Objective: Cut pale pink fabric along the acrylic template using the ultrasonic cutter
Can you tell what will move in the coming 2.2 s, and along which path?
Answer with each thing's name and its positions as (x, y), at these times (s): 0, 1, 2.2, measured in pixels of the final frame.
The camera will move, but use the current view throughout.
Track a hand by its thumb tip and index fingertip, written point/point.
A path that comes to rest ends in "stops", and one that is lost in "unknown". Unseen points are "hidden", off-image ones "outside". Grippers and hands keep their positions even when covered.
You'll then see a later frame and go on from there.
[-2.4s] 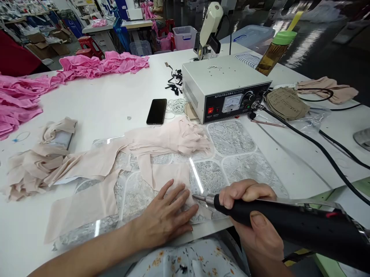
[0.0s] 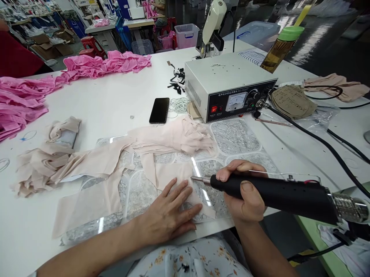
black handheld ultrasonic cutter: (272, 194) (274, 195) (287, 211)
right hand: (242, 181)/(241, 171) (246, 184)/(244, 173) (261, 200)/(253, 190)

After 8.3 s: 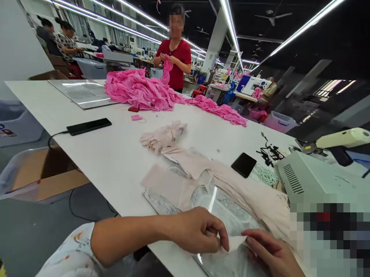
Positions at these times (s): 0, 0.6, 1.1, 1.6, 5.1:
pale pink fabric piece: (236, 245) (185, 194) (182, 191) (184, 182) hidden
left hand: (210, 248)/(227, 259) (173, 178)/(172, 185) (171, 176)/(170, 175) (174, 160)/(171, 164) unknown
right hand: (246, 239)/(241, 242) (208, 179)/(208, 186) (201, 182)/(204, 180) (208, 181)/(208, 186) unknown

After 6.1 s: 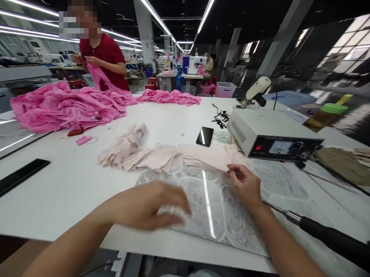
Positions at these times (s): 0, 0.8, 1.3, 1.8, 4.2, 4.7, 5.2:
pale pink fabric piece: hidden (210, 187) (207, 221) (204, 223) (187, 217) (205, 221) (200, 219)
right hand: (230, 170)/(229, 169) (234, 192)/(233, 196) (239, 206)/(231, 201) (254, 209)/(244, 203) unknown

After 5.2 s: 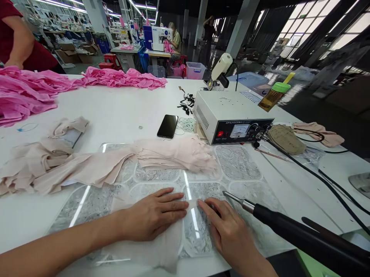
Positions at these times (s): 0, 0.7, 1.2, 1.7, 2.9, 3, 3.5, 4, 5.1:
black handheld ultrasonic cutter: (312, 239) (312, 239) (312, 239) (307, 235) (270, 206) (269, 205) (282, 201) (289, 210) (279, 203)
left hand: (172, 221)/(189, 217) (184, 223)/(197, 213) (182, 221)/(195, 212) (184, 225)/(195, 214) stops
right hand: (217, 216)/(199, 201) (219, 216)/(199, 201) (247, 241)/(234, 231) (309, 237)/(311, 218) (272, 206)/(256, 192) (271, 206)/(256, 192) (269, 202)/(255, 190) (276, 205)/(262, 192) (268, 198)/(258, 186)

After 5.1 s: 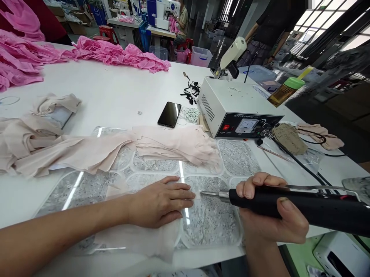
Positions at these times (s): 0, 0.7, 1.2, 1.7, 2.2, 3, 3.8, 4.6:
black handheld ultrasonic cutter: (298, 207) (293, 204) (298, 207) (299, 209) (307, 212) (313, 213) (302, 216) (291, 213)
right hand: (280, 199)/(269, 185) (276, 197)/(265, 183) (280, 199)/(269, 188) (279, 202)/(267, 190) (282, 203)/(272, 191) (278, 200)/(268, 190) (268, 200)/(261, 189) (261, 198)/(256, 190)

